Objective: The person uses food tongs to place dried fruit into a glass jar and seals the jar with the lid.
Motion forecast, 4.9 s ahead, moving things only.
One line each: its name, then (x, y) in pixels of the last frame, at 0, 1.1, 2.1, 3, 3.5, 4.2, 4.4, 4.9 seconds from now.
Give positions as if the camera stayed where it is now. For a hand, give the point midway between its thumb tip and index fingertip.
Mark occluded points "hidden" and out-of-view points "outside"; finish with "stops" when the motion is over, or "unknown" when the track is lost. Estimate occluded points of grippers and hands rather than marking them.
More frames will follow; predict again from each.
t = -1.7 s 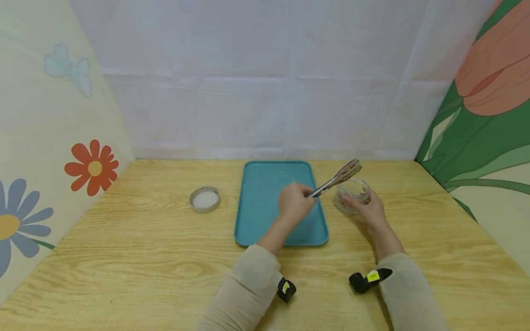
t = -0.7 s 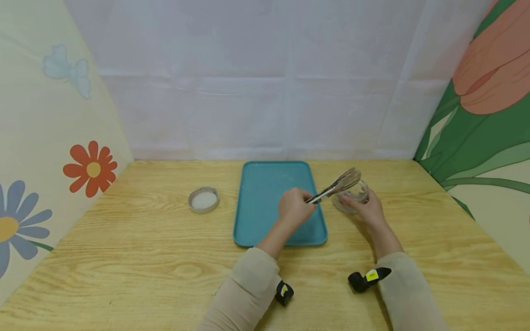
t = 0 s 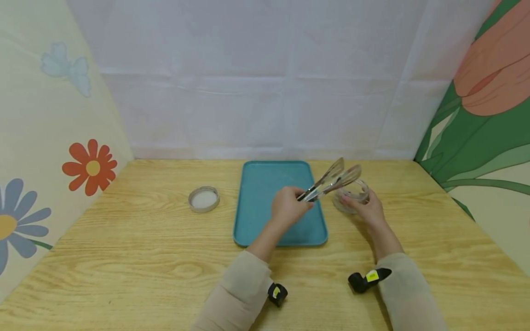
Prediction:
metal food tongs: (323, 186) (278, 191) (262, 213) (263, 213) (264, 210) (263, 209) (261, 207) (258, 197)
pink dried fruit strip: hidden (291, 215) (291, 215) (291, 215) (289, 214) (286, 211) (284, 208) (283, 194)
pink dried fruit strip: hidden (295, 214) (295, 214) (295, 214) (295, 206) stops
left hand: (302, 200) (257, 207) (237, 227) (234, 227) (238, 225) (239, 220) (238, 220) (234, 210)

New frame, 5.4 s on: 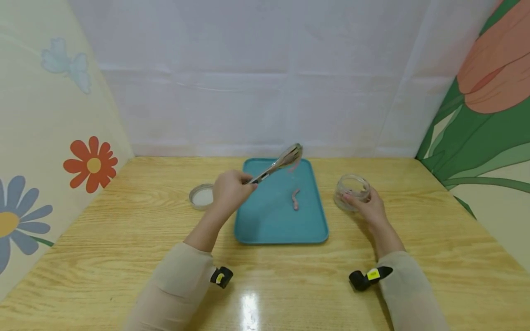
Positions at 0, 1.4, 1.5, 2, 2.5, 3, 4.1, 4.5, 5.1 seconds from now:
metal food tongs: (270, 170) (328, 172) (330, 173) (333, 184) (332, 188) (328, 186) (299, 178) (287, 185) (277, 199)
pink dried fruit strip: (294, 165) (353, 162) (354, 164) (355, 177) (353, 183) stops
left hand: (249, 185) (308, 185) (310, 187) (312, 196) (309, 201) (308, 197) (281, 192) (266, 200) (254, 214)

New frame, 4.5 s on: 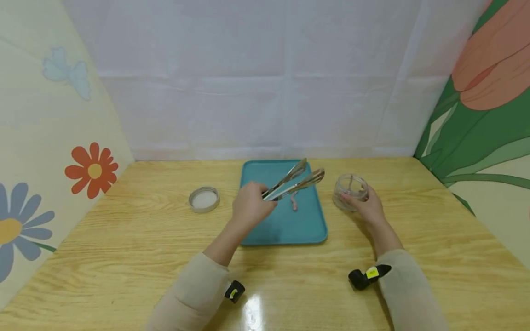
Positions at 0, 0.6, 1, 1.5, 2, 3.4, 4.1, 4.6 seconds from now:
metal food tongs: (285, 186) (276, 199) (274, 204) (272, 204) (269, 204) (264, 199) (269, 178) (288, 165)
pink dried fruit strip: (294, 201) (294, 201) (294, 201) (294, 201) (295, 195) (293, 193) (299, 161) (318, 148)
left hand: (265, 200) (253, 215) (244, 215) (241, 215) (238, 213) (237, 214) (246, 194) (268, 178)

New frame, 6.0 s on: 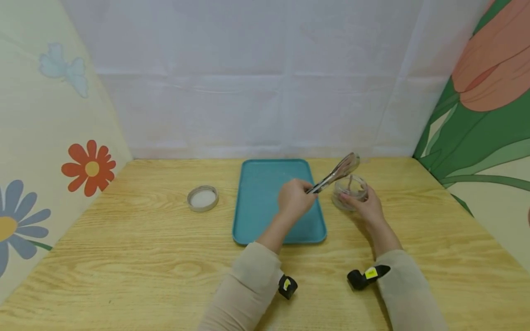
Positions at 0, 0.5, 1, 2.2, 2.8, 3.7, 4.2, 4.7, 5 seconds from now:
metal food tongs: (328, 179) (328, 185) (327, 188) (319, 186) (311, 178) (269, 171) (241, 170) (206, 173) (188, 175)
pink dried fruit strip: (356, 162) (358, 169) (357, 177) hidden hidden hidden hidden hidden hidden
left hand: (307, 192) (307, 198) (306, 202) (302, 198) (296, 194) (257, 183) (230, 183) (195, 187) (176, 189)

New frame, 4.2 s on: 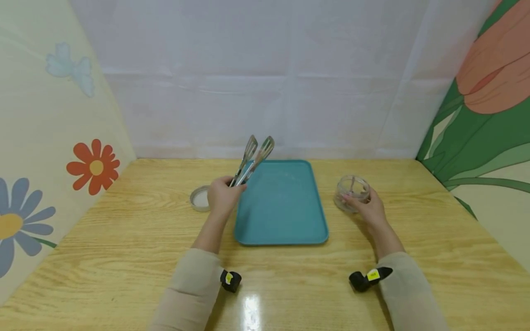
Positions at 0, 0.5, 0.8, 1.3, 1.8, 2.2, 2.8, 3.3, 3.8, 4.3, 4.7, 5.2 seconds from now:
metal food tongs: (244, 170) (209, 173) (191, 175) (170, 182) (165, 190) (162, 196) (162, 199) (160, 204) stops
left hand: (233, 183) (198, 186) (179, 189) (158, 197) (151, 205) (148, 210) (149, 214) (144, 198) (184, 190) (194, 200) stops

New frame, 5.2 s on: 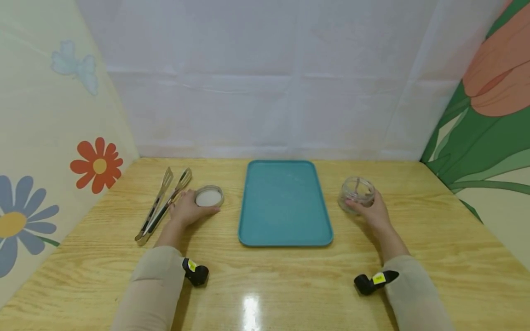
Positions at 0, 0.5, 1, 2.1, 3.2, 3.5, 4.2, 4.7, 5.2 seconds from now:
clear glass jar: (357, 195) (357, 195) (357, 190) (323, 176) (290, 181) (289, 182) (289, 187) stops
round jar lid: (209, 197) (207, 195) (206, 190) (226, 176) (254, 172) (258, 171) (274, 168) (282, 173) (284, 175)
left hand: (198, 199) (196, 196) (198, 191) (218, 178) (245, 173) (249, 173) (267, 168) (276, 171) (275, 172)
right hand: (350, 193) (351, 192) (349, 189) (313, 175) (280, 181) (280, 183) (275, 185) stops

